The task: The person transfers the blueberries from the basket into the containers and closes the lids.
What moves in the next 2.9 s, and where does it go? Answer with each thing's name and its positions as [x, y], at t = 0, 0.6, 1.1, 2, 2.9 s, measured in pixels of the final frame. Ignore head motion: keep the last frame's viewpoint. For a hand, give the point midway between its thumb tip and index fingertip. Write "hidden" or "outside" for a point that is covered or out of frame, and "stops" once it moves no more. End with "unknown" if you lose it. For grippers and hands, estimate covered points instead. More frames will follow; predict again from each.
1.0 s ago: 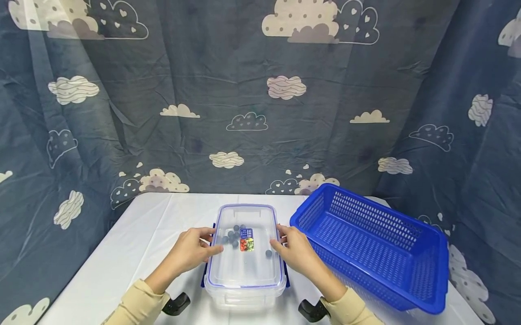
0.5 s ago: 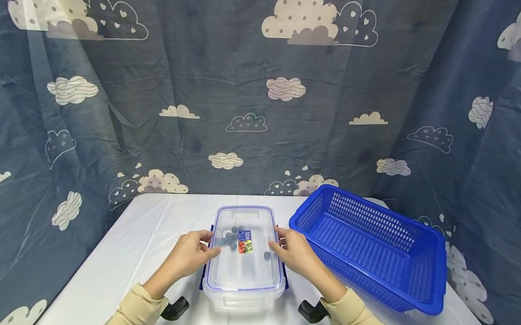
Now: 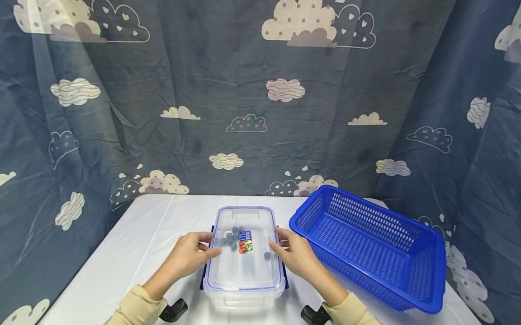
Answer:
left hand: [226, 241] [226, 238] [226, 237] [226, 238] [222, 252]
right hand: [279, 234] [280, 232] [279, 231] [280, 233] [284, 250]

